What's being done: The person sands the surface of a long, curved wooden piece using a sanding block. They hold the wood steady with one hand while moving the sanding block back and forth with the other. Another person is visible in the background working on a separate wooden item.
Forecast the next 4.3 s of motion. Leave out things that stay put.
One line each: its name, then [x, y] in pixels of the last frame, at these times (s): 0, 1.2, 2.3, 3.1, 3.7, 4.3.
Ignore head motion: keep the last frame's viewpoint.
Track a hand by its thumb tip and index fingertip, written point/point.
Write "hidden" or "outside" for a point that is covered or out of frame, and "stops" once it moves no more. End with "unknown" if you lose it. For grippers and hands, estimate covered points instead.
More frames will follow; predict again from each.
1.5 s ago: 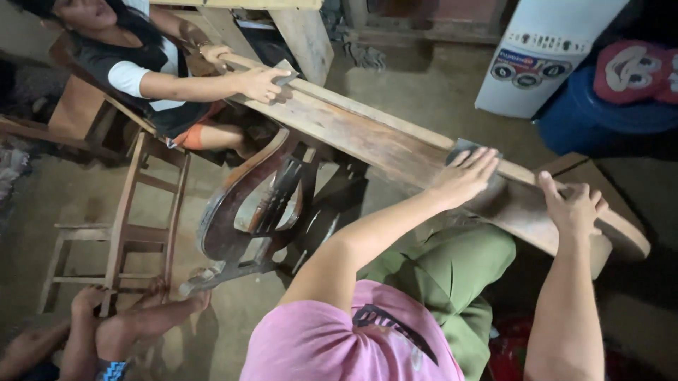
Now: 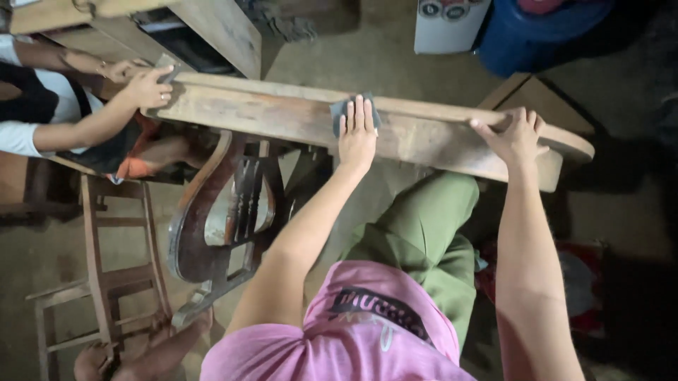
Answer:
gray sandpaper piece: [353, 114] [377, 113] [399, 99] [397, 117] [405, 104] [412, 105]
left hand: [366, 123]/[365, 95] [394, 131]/[395, 97] [418, 117]/[423, 87] [423, 130]/[423, 98] [424, 119]/[429, 90] [432, 130]/[435, 94]

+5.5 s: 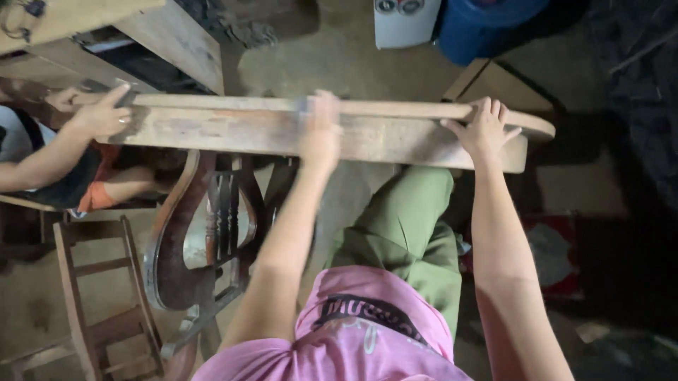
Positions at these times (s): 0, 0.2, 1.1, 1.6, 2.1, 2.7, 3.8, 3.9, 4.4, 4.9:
gray sandpaper piece: [315, 112] [310, 120] [297, 111] [293, 111] [294, 109] [308, 108] [328, 126] [325, 115] [335, 116] [337, 104]
left hand: [337, 124]/[336, 99] [329, 122]/[321, 100] [320, 126]/[310, 96] [320, 118]/[305, 91] [310, 113]/[304, 89] [326, 118]/[321, 90] [344, 128]/[338, 101] [345, 127]/[342, 99] [358, 125]/[354, 97] [360, 126]/[358, 94]
right hand: [445, 125]/[475, 108] [439, 124]/[475, 109] [436, 126]/[467, 108] [431, 121]/[472, 101] [430, 122]/[471, 100] [427, 119]/[467, 103] [432, 122]/[475, 97] [431, 122]/[480, 97] [436, 119]/[481, 96] [438, 122]/[469, 106]

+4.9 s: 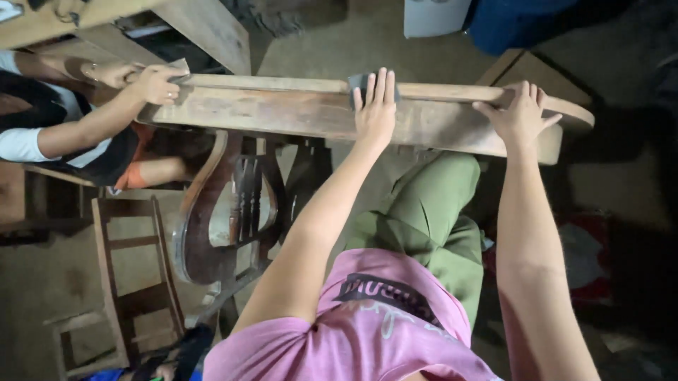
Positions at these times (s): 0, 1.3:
gray sandpaper piece: [370, 89] [387, 92]
left hand: [391, 112]/[392, 79] [403, 101]/[408, 72]

